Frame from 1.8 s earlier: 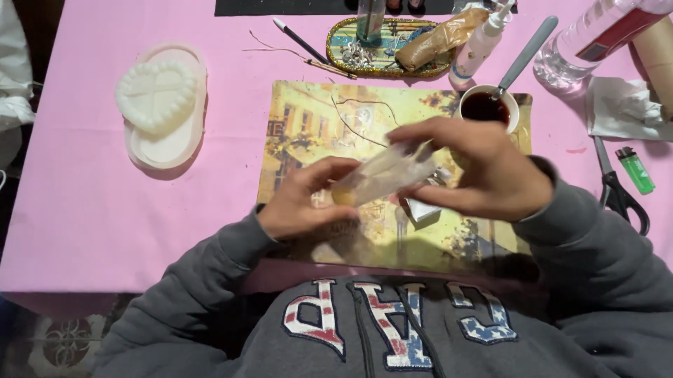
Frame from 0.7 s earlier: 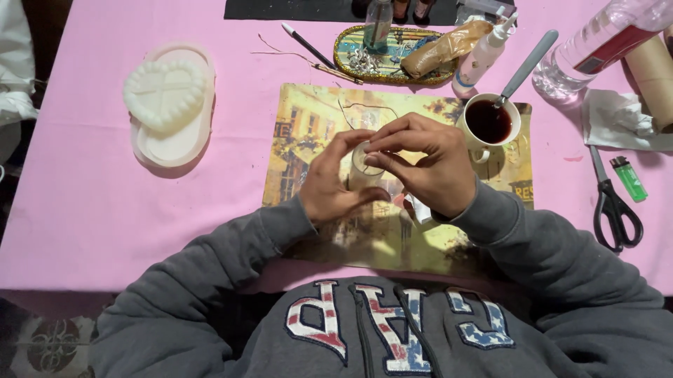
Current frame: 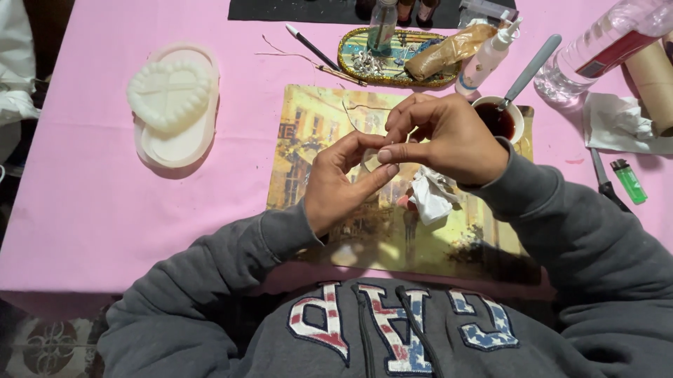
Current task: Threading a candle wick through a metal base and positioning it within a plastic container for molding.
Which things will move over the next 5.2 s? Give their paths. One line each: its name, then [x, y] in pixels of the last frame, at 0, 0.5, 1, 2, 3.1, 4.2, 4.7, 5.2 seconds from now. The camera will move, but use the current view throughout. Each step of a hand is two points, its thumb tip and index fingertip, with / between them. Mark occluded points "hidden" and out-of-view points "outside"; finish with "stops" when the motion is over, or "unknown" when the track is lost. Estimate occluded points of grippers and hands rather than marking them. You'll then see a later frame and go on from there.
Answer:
wooden stick wick holder: [342, 76] [342, 76] [336, 60] [325, 32] [377, 151] [377, 155] [377, 147] [377, 144]
left hand: [393, 173]/[391, 148] [380, 155]/[373, 156] [380, 157]/[374, 160] [380, 159]/[375, 162] [385, 169]/[386, 154] [388, 171]/[389, 158] stops
right hand: [387, 154]/[395, 145] [364, 62]/[361, 61] [333, 69]/[336, 68] [340, 43]/[350, 37] [405, 157]/[393, 149] [405, 166]/[400, 141] [399, 180]/[407, 154] [396, 173]/[411, 163]

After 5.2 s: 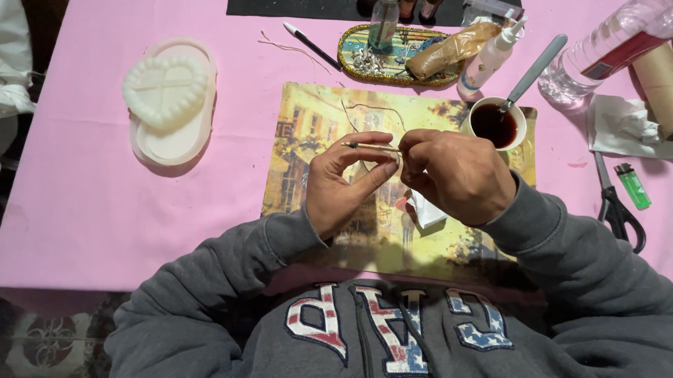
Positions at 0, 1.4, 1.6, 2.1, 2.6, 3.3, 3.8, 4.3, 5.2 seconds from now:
wooden stick wick holder: [379, 148] [384, 160] [384, 164] [384, 160] [381, 160] [383, 162] [393, 163] [383, 166] [385, 170]
left hand: [390, 171]/[391, 162] [371, 153]/[371, 153] [373, 149]/[370, 150] [379, 150]/[376, 148] [377, 150]/[375, 146] [373, 160]/[374, 153] [380, 161]/[375, 154] [385, 200]/[370, 142] [374, 168]/[376, 164]
right hand: [398, 175]/[414, 165] [404, 183]/[412, 178] [402, 190]/[407, 178] [397, 198]/[404, 178] [373, 190]/[382, 163] [408, 170]/[393, 161] [404, 170]/[402, 154] [404, 171]/[402, 160] [394, 198]/[385, 168]

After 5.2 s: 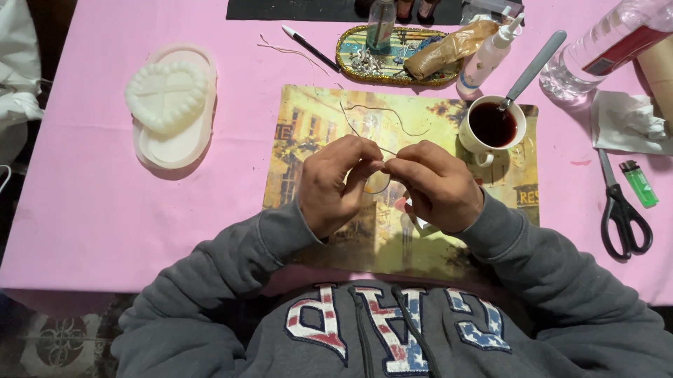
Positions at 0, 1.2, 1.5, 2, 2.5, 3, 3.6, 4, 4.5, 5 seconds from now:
clear plastic cylindrical candle mold with wick: [375, 184] [378, 176] [375, 173] [331, 152] [331, 132] [346, 178] [347, 166] [348, 162] [347, 170] [346, 172]
wooden stick wick holder: [383, 166] [384, 154] [402, 134] [440, 106] [389, 179] [390, 201] stops
small lump of white putty: hidden hidden hidden hidden [367, 172] [378, 193] [385, 173] [388, 176] [383, 182] [394, 188]
left hand: [373, 164]/[375, 159] [387, 201]/[368, 128] [388, 194]/[369, 124] [335, 119]/[326, 83] [287, 85]/[297, 94] [291, 143]/[310, 148] [298, 142]/[312, 146] [296, 140]/[310, 147] [294, 150]/[304, 158] [291, 139]/[305, 146]
right hand: [394, 193]/[384, 163] [404, 161]/[403, 150] [434, 140]/[436, 132] [459, 111]/[456, 109] [393, 167]/[394, 159] [398, 200]/[391, 184] [394, 194]/[388, 166] [393, 192]/[390, 171] [393, 193]/[389, 173] [397, 194]/[400, 178]

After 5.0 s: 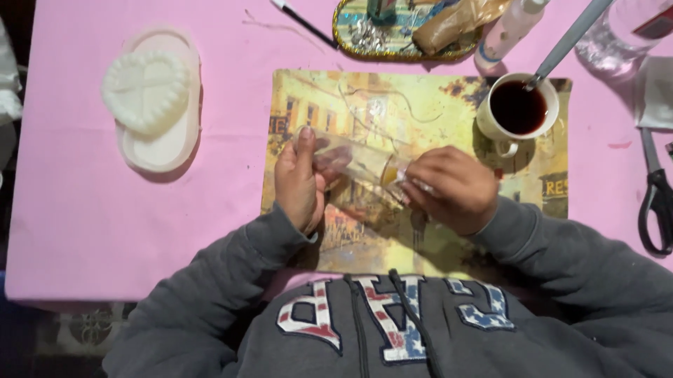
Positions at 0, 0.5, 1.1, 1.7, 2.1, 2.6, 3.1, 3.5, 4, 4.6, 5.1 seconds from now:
clear plastic cylindrical candle mold with wick: [355, 162] [359, 151] [351, 142] [349, 159] [343, 154] [342, 154] [344, 153] [344, 155] [347, 158] stops
small lump of white putty: [403, 176] [415, 167] [388, 152] [395, 161] [407, 157] [418, 148] [419, 156] [420, 154] [417, 151] [415, 151] [421, 148]
left hand: [303, 133]/[317, 140] [309, 129]/[326, 131] [307, 123]/[320, 122] [298, 140]/[317, 146] [286, 135]/[307, 139] [285, 134]/[309, 135] [287, 133]/[313, 134] [287, 133]/[311, 136] stops
right hand: [406, 183]/[408, 167] [416, 172]/[417, 157] [398, 160]/[389, 144] [398, 171]/[399, 155] [405, 167]/[400, 171] [421, 147]/[404, 145] [412, 170]/[399, 161] [417, 156]/[413, 164] [424, 148]/[411, 156] [419, 150]/[412, 176] [419, 157]/[408, 161]

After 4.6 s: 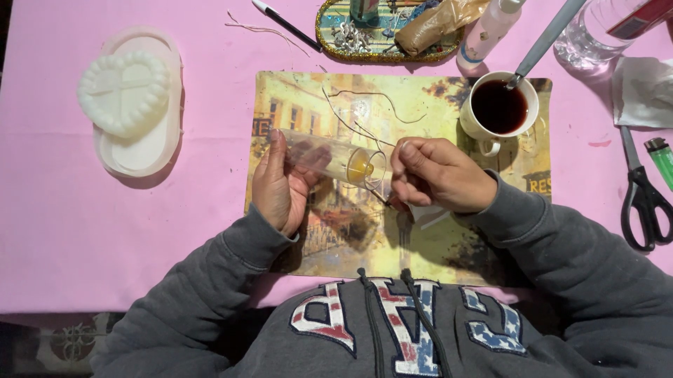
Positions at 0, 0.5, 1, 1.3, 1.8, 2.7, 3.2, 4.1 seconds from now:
clear plastic cylindrical candle mold with wick: [331, 159] [332, 159] [337, 163] [340, 163] [345, 159] [338, 155] stops
small lump of white putty: [403, 148] [408, 145] [384, 164] [398, 160] [421, 153] [414, 143] [414, 150] [399, 159]
left hand: [271, 134]/[295, 141] [270, 135]/[296, 138] [275, 135]/[305, 142] [286, 136]/[312, 150] [287, 135]/[313, 150] [276, 131]/[296, 151] stops
right hand: [407, 147]/[400, 175] [407, 155]/[395, 159] [394, 191]/[381, 172] [401, 187]/[381, 160] [405, 159]/[400, 153] [417, 147]/[407, 154] [416, 147]/[405, 164] [410, 153]/[398, 152]

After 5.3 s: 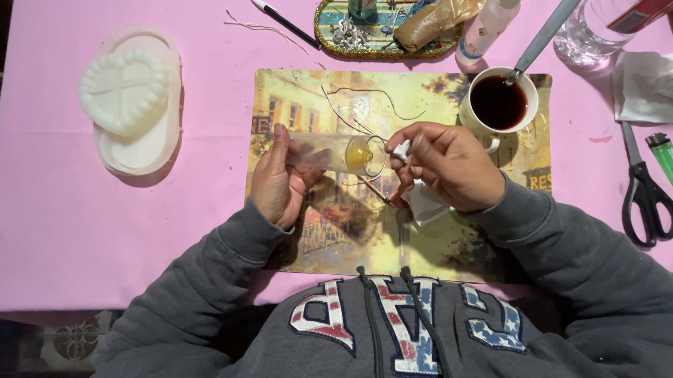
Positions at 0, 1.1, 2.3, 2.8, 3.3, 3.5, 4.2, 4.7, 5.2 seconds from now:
clear plastic cylindrical candle mold with wick: [332, 152] [331, 152] [333, 155] [330, 155] [332, 156] [325, 149] [333, 165] [323, 146] [321, 144]
small lump of white putty: [401, 150] [410, 142] hidden [414, 129] hidden hidden hidden [401, 164] [407, 173]
left hand: [272, 131]/[293, 150] [273, 129]/[293, 148] [274, 130]/[292, 150] [273, 131]/[295, 149] [272, 129]/[307, 140] [264, 139]/[287, 139] [304, 192]/[297, 179] [255, 145]/[271, 127] [257, 133]/[280, 129]
right hand: [417, 142]/[392, 148] [420, 131]/[409, 149] [414, 132]/[402, 147] [417, 128]/[402, 143] [403, 171]/[391, 161] [400, 168]/[382, 161] [399, 161]/[399, 178] [411, 148]/[395, 166] [421, 165]/[405, 169]

